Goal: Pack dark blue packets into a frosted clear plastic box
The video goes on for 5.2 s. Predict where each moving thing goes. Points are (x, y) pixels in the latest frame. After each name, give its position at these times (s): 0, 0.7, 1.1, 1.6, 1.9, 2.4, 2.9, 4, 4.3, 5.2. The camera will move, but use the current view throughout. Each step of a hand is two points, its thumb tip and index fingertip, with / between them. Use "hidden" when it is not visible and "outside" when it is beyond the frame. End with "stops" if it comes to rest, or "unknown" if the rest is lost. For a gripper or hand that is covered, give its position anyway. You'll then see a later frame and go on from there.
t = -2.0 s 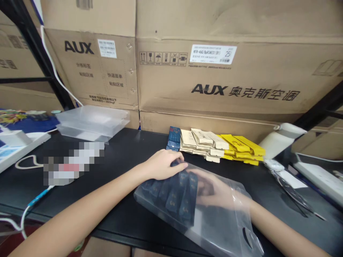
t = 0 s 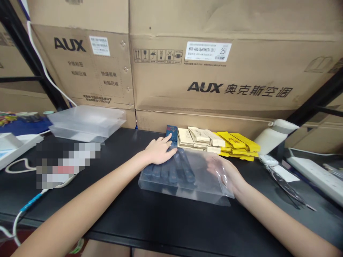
frosted clear plastic box: (185, 176) (186, 174) (184, 177) (184, 177) (184, 177) (184, 177) (184, 176) (168, 176) stops
dark blue packet: (172, 133) (172, 138) (194, 136) (196, 150) (196, 156) (195, 156) hidden (214, 156) (215, 155) (214, 164)
left hand: (178, 149)/(173, 144) (176, 145)/(171, 134) (178, 147)/(186, 142) (179, 154)/(182, 155) (180, 153)/(181, 153) (181, 152)/(179, 152) (184, 158)/(179, 152) (169, 145)/(159, 151) stops
right hand: (208, 157)/(208, 156) (208, 155)/(208, 155) (226, 150)/(228, 151) (201, 169)/(204, 145) (202, 165)/(202, 158) (203, 164)/(208, 161) unknown

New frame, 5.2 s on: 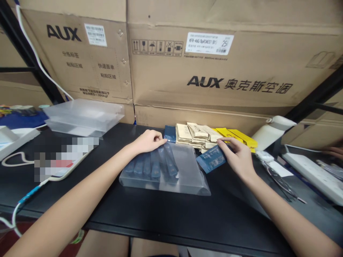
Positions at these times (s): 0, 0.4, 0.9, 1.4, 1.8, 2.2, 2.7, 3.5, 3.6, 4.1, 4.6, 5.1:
frosted clear plastic box: (166, 169) (167, 169) (167, 169) (167, 169) (167, 169) (167, 169) (168, 169) (176, 180) stops
dark blue packet: (212, 158) (214, 158) (202, 162) (186, 164) (175, 163) (172, 163) (173, 163) (181, 168) (181, 170) (182, 174) stops
left hand: (168, 140)/(159, 145) (167, 140)/(159, 146) (167, 140)/(159, 145) (167, 140)/(158, 145) (167, 140)/(159, 145) (167, 140)/(159, 145) (167, 140)/(160, 146) (173, 145)/(165, 151) stops
right hand: (217, 141)/(217, 142) (219, 141)/(218, 142) (200, 153)/(201, 151) (202, 170)/(194, 153) (197, 168)/(202, 158) (196, 161)/(197, 162) (198, 159)/(189, 155) (194, 182)/(182, 165) (194, 183)/(182, 166) (192, 182)/(180, 167) (192, 182)/(179, 165) (193, 184)/(180, 172)

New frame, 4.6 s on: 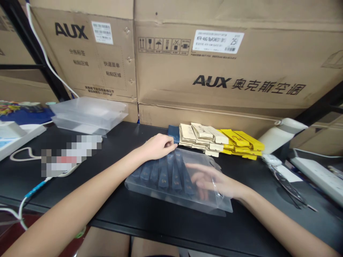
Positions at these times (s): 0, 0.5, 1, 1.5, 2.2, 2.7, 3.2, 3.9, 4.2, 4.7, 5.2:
left hand: (176, 146)/(169, 150) (176, 146)/(170, 150) (176, 145)/(170, 151) (176, 146)/(169, 150) (182, 147)/(176, 138) (181, 149)/(173, 141) stops
right hand: (196, 184)/(183, 166) (197, 186)/(184, 173) (197, 187)/(188, 185) (197, 185)/(184, 161) (197, 184)/(184, 166) (197, 184)/(185, 166) (197, 184)/(185, 168) (198, 184)/(185, 169) stops

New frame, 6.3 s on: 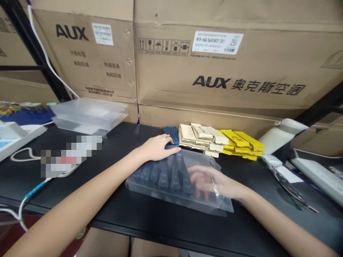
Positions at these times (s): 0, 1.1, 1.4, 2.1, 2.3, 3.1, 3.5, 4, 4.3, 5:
dark blue packet: (171, 133) (172, 134) (172, 134) (170, 134) (166, 134) (162, 134) stops
left hand: (180, 149)/(174, 145) (178, 148)/(175, 145) (178, 147)/(175, 145) (178, 145)/(173, 138) (177, 144)/(170, 138) (178, 145)/(171, 141) (178, 145)/(171, 141) (178, 145)/(172, 141) (178, 145)/(171, 142) (178, 145)/(171, 143)

